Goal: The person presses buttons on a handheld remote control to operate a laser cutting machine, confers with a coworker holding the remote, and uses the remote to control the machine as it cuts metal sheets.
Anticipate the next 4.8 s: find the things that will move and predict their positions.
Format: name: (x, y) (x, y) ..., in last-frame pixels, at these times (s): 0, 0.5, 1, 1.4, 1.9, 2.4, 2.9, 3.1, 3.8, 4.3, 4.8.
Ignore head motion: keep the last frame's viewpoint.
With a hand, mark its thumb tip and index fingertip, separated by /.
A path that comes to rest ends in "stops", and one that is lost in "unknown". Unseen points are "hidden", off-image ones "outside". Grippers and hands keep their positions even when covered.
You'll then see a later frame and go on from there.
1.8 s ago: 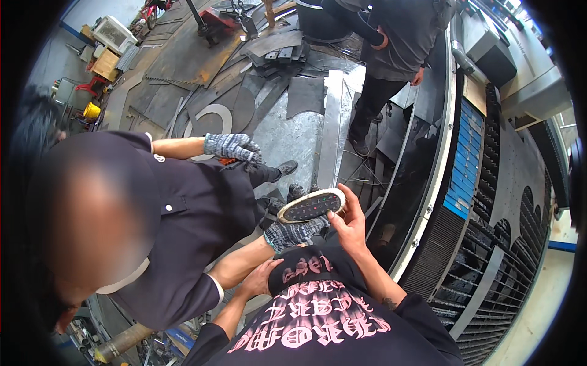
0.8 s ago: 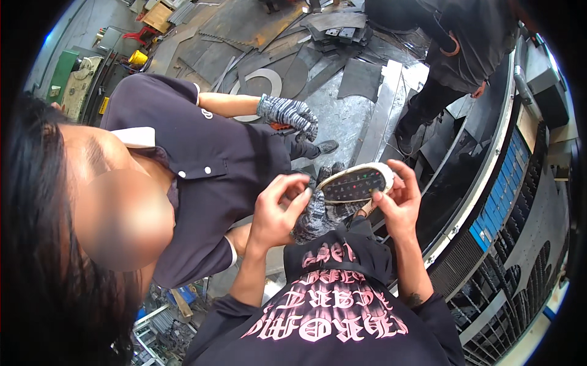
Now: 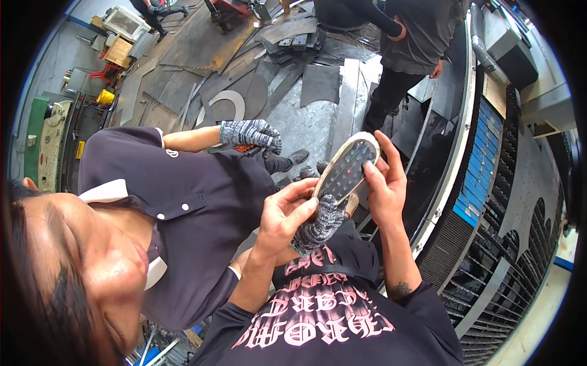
white oval remote control with dark keypad: (347, 170) (433, 153) (459, 163) (447, 190) (435, 197) (494, 198) (482, 188) (449, 189) (418, 207) (413, 212) (405, 213)
left hand: (316, 202)/(319, 180) (387, 192)/(390, 158) (385, 185)/(387, 174) (351, 209)/(353, 199) (338, 244)/(354, 230) (343, 250)/(359, 232) (343, 247)/(356, 229) (341, 242)/(353, 229) (342, 244)/(353, 230) (341, 248)/(353, 233) (336, 255)/(353, 235)
right hand: (367, 165)/(378, 135) (452, 150)/(462, 123) (475, 167)/(483, 151) (462, 188)/(465, 171) (447, 190)/(443, 175) (503, 201)/(511, 178) (489, 191)/(500, 170) (456, 183)/(462, 164) (423, 196)/(425, 179) (419, 201)/(420, 186) (411, 202)/(413, 184)

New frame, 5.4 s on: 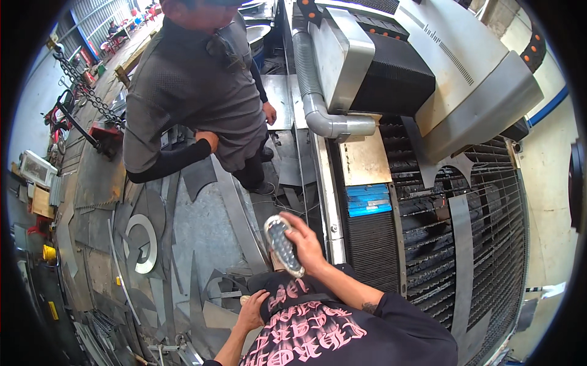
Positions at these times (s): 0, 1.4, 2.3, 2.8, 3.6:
white oval remote control with dark keypad: (283, 245) (336, 217) (337, 219) (339, 231) (328, 233)
left hand: (270, 319)/(268, 294) (264, 310)/(262, 292) (264, 311)/(272, 300) (272, 326)/(279, 305) (275, 323)/(283, 303)
right hand: (288, 231)/(283, 212) (349, 204)/(354, 185) (348, 204)/(344, 192) (346, 212)/(338, 210) (337, 213)/(328, 211)

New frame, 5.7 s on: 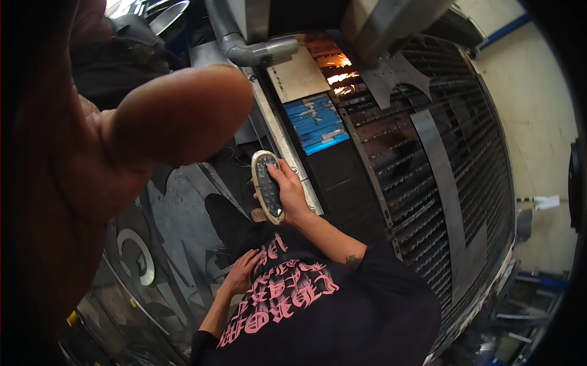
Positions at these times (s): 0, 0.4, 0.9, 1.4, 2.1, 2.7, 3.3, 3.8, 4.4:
white oval remote control with dark keypad: (268, 187) (263, 189) (280, 185) (278, 190) (275, 195) (274, 192) (269, 194) stops
right hand: (272, 165)/(265, 164) (264, 171)/(257, 168) (283, 166)/(276, 164) (276, 172)/(269, 170) (276, 175)/(270, 174) (276, 174)/(269, 174) (270, 176)/(264, 175) (269, 178)/(262, 179) (267, 179)/(261, 179)

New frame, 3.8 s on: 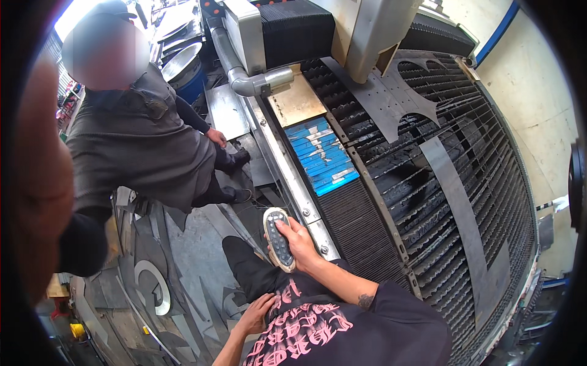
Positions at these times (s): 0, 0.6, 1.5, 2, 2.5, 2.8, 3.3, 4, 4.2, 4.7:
white oval remote control with dark keypad: (279, 240) (279, 241) (284, 232) (279, 235) (282, 238) (281, 233) (322, 231) (308, 247) (308, 248) (315, 246)
left hand: (272, 320)/(276, 297) (270, 314)/(276, 297) (268, 316)/(274, 293) (271, 317)/(275, 293) (271, 317)/(275, 295) (272, 318)/(275, 292) (278, 317)/(282, 290) (274, 308)/(276, 292) (270, 311)/(274, 290) unknown
right hand: (280, 222)/(273, 224) (278, 224)/(273, 223) (284, 215)/(277, 217) (279, 217)/(275, 221) (282, 222)/(276, 222) (280, 217)/(275, 218) (313, 218)/(313, 219) (298, 245)/(303, 240) (300, 244)/(306, 239) (305, 241)/(310, 238)

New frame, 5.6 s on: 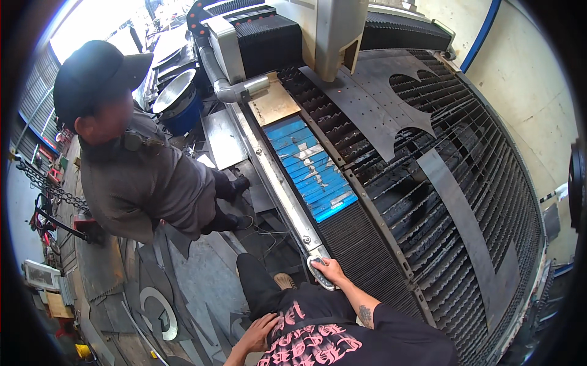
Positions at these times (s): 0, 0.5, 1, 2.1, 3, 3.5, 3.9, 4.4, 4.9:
left hand: (276, 344)/(279, 318) (278, 341)/(280, 318) (276, 342)/(280, 319) (274, 332)/(279, 308) (283, 289)/(278, 280) (279, 288)/(275, 288) (286, 289)/(282, 283) (288, 291)/(285, 290) (287, 290)/(285, 290)

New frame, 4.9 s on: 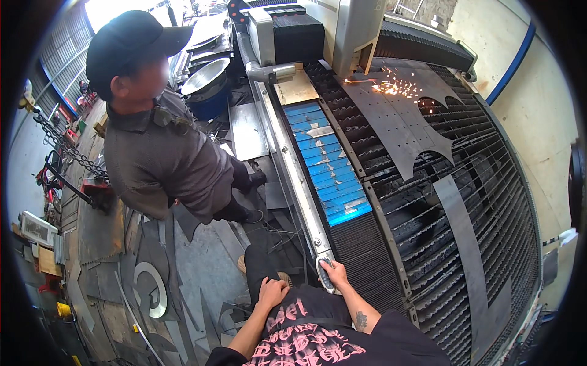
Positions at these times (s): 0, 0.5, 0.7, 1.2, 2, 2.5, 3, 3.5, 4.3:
white oval remote control with dark keypad: (326, 274) (325, 273) (325, 273) (325, 274) (325, 274) (329, 250) (316, 254) (319, 267) (319, 271)
right hand: (321, 262)/(322, 267) (321, 262)/(322, 266) (321, 263)/(322, 267) (321, 262)/(321, 267) (321, 262)/(322, 267) (333, 244)/(331, 229) (324, 245)/(320, 233) (319, 258)/(320, 250) (319, 263)/(320, 255)

